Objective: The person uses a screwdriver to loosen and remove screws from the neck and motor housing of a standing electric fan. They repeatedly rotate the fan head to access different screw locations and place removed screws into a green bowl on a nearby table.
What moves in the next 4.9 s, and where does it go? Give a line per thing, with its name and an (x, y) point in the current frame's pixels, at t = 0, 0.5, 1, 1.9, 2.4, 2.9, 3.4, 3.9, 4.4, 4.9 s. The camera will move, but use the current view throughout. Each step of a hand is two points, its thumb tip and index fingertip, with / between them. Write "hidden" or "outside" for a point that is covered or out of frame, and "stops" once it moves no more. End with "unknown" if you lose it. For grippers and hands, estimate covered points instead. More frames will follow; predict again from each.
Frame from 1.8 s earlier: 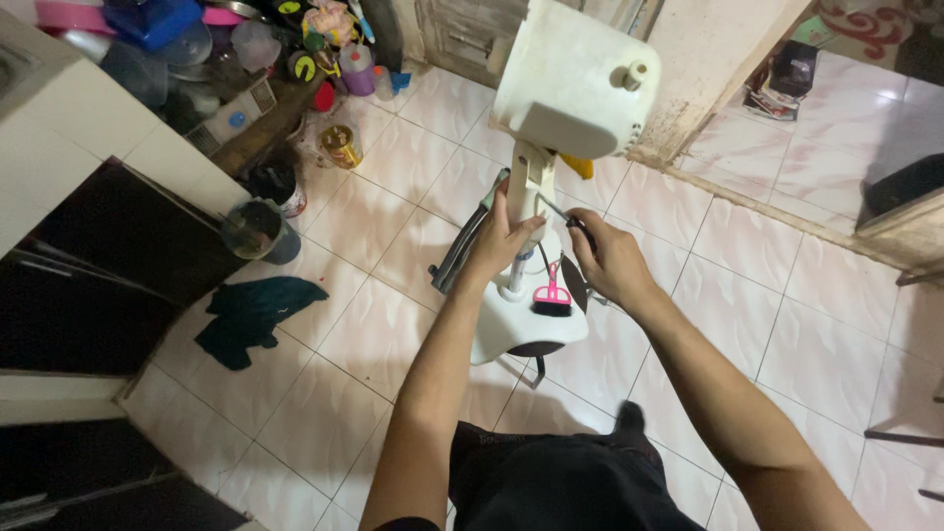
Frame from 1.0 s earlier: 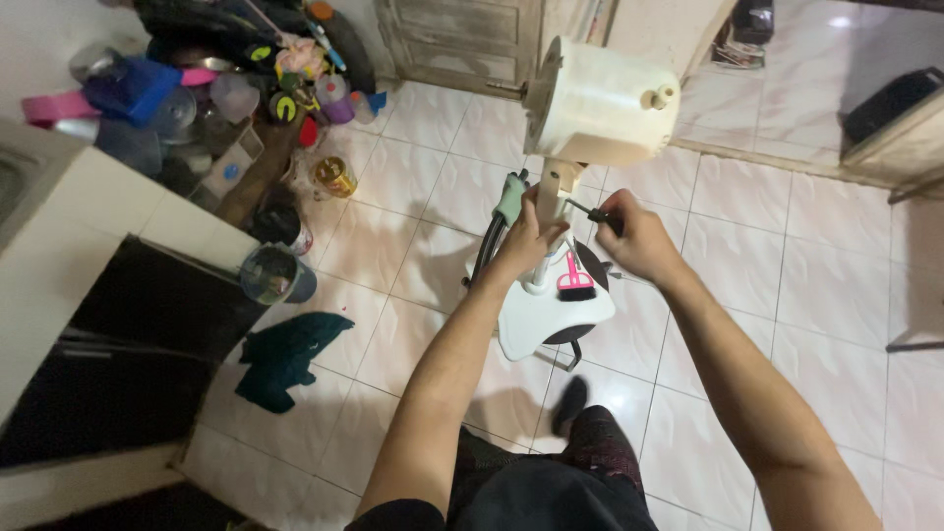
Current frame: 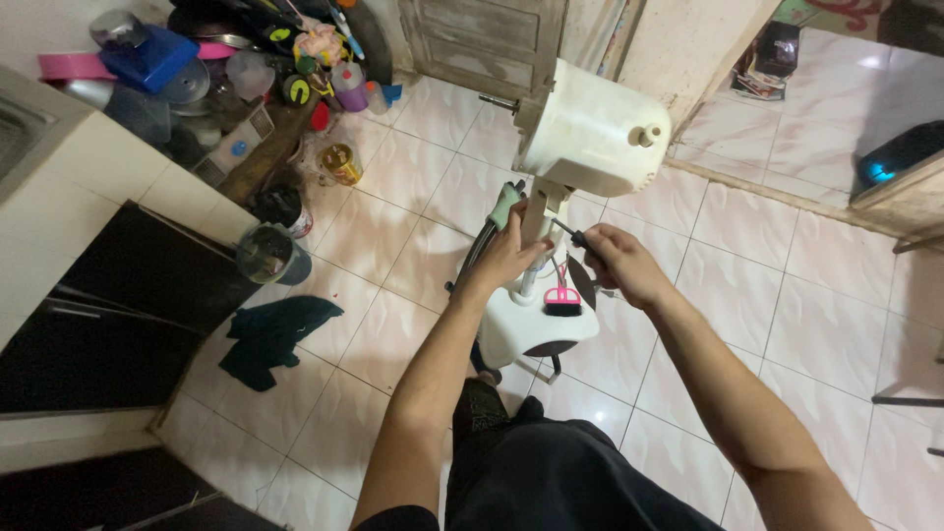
white standing electric fan: (544, 204) (550, 201) (578, 198) (575, 201) (571, 203) (553, 216) (534, 199) (511, 179) stops
black-handled screwdriver: (578, 239) (576, 238) (590, 233) (585, 237) (579, 228) (632, 260) (883, 338) outside outside outside
left hand: (548, 243)/(526, 197) (550, 239)/(530, 196) (563, 238)/(543, 192) (561, 238)/(545, 192) (565, 242)/(550, 195) (565, 234)/(527, 185) (587, 244)/(549, 218) outside outside outside
right hand: (589, 233)/(582, 245) (588, 239)/(572, 254) (589, 244)/(598, 238) (594, 223)/(593, 261) (577, 228)/(580, 246) (638, 262)/(637, 286) (892, 343)/(868, 356) outside outside outside

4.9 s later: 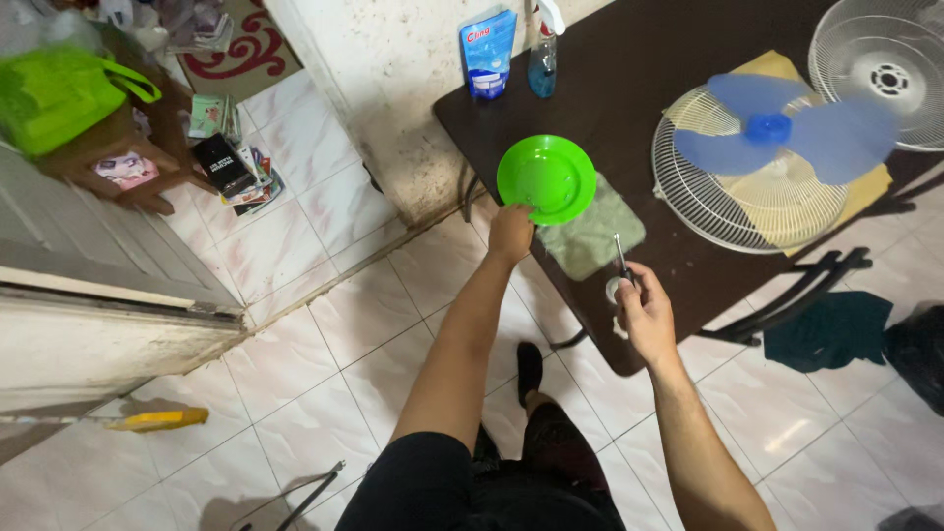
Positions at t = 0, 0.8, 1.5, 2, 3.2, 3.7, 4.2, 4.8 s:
black-handled screwdriver: (624, 268) (620, 233) (392, 411) outside outside outside outside outside
left hand: (530, 220)/(530, 212) (523, 197)/(522, 187) (243, 413)/(232, 377) outside outside outside outside outside
right hand: (623, 285)/(620, 270) (620, 243)/(612, 231) (385, 428)/(383, 419) outside outside outside outside outside

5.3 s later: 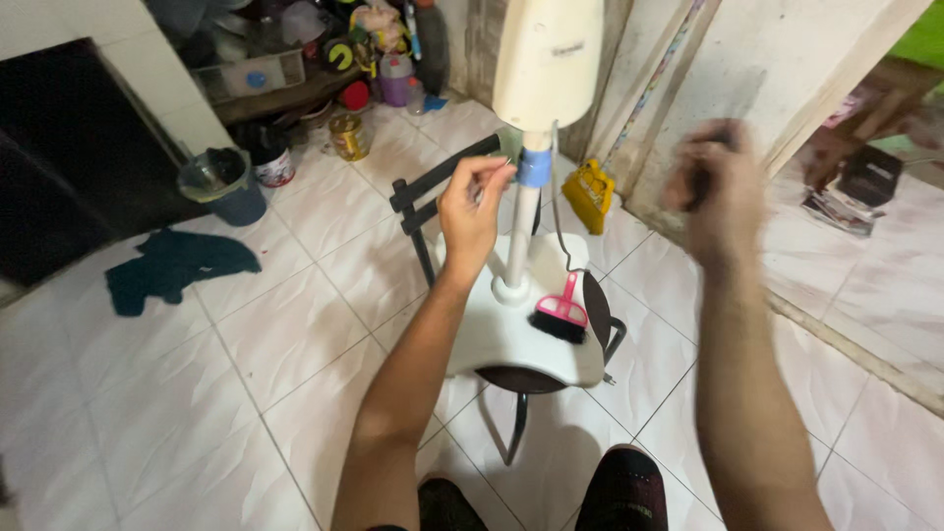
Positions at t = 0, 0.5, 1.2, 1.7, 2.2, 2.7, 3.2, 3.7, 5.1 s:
white standing electric fan: (546, 96) (546, 96) (578, 94) (542, 85) (553, 93) (552, 94) (550, 99) (562, 92) (574, 104)
black-handled screwdriver: (702, 174) (663, 196) (622, 98) (612, 104) (616, 112) (613, 113) (657, 161) (600, 232) (581, 193)
left hand: (510, 170)/(502, 161) (531, 187)/(520, 172) (552, 163)/(545, 155) (559, 151)/(544, 145) (548, 161)/(548, 152) (552, 158)/(539, 151) (546, 162)/(536, 151) (545, 198)/(527, 168) (547, 170)/(557, 154)
right hand: (699, 140)/(697, 132) (626, 181)/(626, 186) (601, 96)/(598, 78) (585, 104)/(588, 73) (592, 109)/(593, 77) (591, 109)/(591, 77) (638, 158)/(636, 136) (578, 228)/(572, 213) (585, 215)/(584, 177)

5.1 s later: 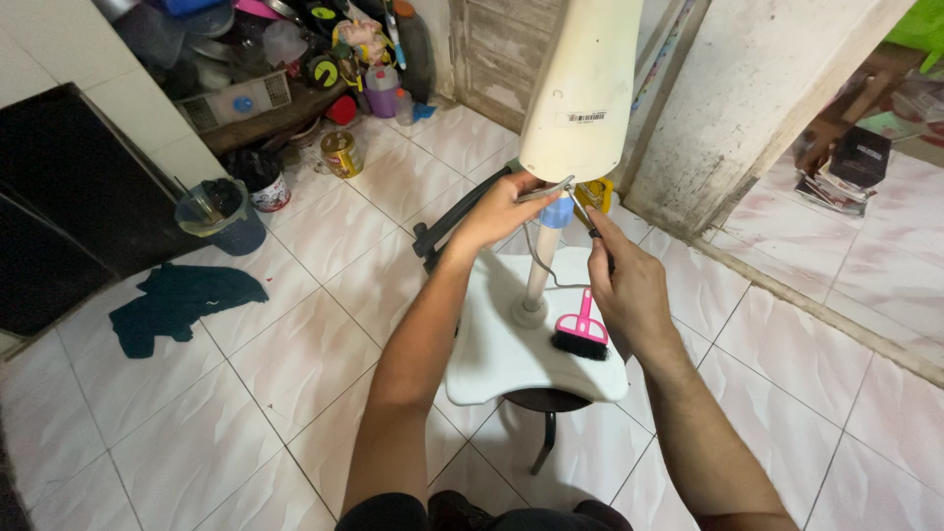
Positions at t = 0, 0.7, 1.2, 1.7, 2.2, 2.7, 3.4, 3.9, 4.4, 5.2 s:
white standing electric fan: (575, 133) (585, 149) (569, 131) (587, 136) stops
black-handled screwdriver: (592, 226) (624, 228) (607, 206) (632, 221) (632, 211) (628, 219) (623, 216) (630, 210) (636, 206) (625, 209)
left hand: (551, 198)/(560, 180) (574, 206)/(569, 186) (569, 174)/(558, 157) (575, 199)/(571, 173) (568, 198)/(570, 174) (571, 190)/(576, 183) (563, 188)/(551, 143) (580, 179)/(552, 145) (581, 179)/(554, 144) (547, 195)/(530, 196)
right hand: (597, 246)/(594, 209) (624, 241)/(620, 212) (604, 215)/(602, 189) (642, 224)/(638, 218) (645, 204)/(650, 201) (648, 225)/(648, 227) (631, 238)/(642, 231) (643, 239)/(653, 227) (646, 228)/(645, 216) (637, 224)/(652, 228)

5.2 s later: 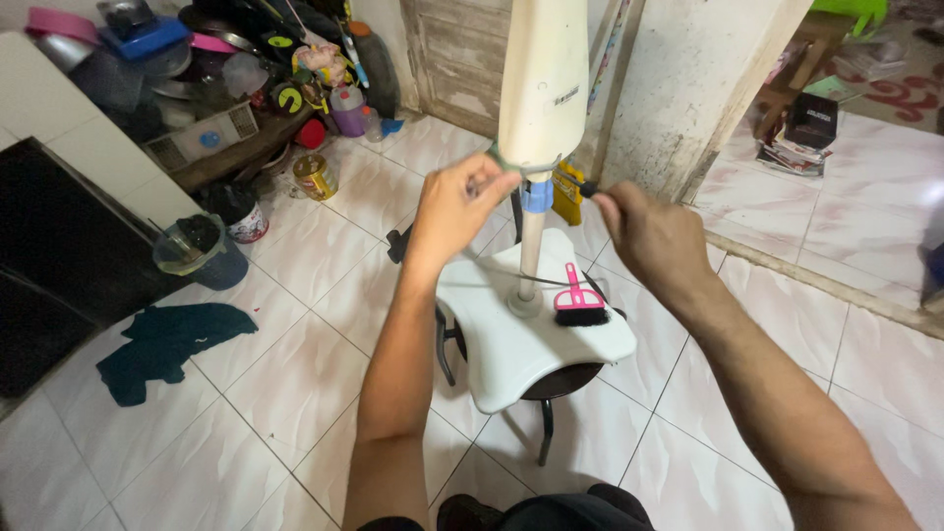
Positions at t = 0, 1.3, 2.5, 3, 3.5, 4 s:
left hand: (512, 182)/(496, 185) (495, 138)/(514, 107) (505, 142)/(500, 102) stops
right hand: (599, 200)/(614, 202) (610, 203)/(623, 184) (612, 212)/(572, 182) (613, 225)/(613, 204) (605, 214)/(617, 182) (618, 204)/(623, 189)

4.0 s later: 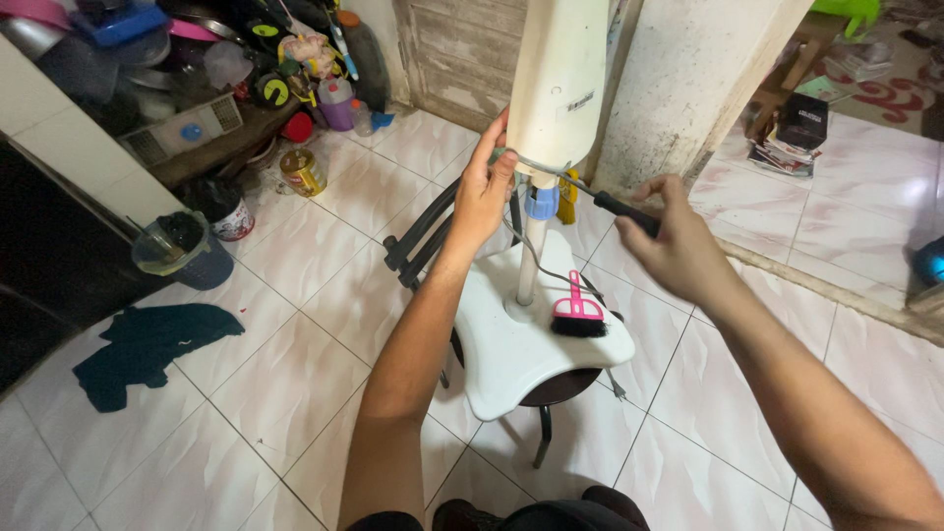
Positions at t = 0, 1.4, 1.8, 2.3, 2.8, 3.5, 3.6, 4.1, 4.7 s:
white standing electric fan: (555, 127) (552, 106) (552, 111) (553, 113) (554, 118) (554, 122) (556, 118) (556, 124) (553, 133)
right hand: (624, 213)/(629, 198) (622, 199)/(626, 196) (620, 231)/(610, 216) (622, 233)/(617, 217) (621, 219)/(628, 210) (625, 197)/(626, 189) (622, 190)/(614, 193) (603, 219)/(607, 212) (600, 213)/(604, 214)

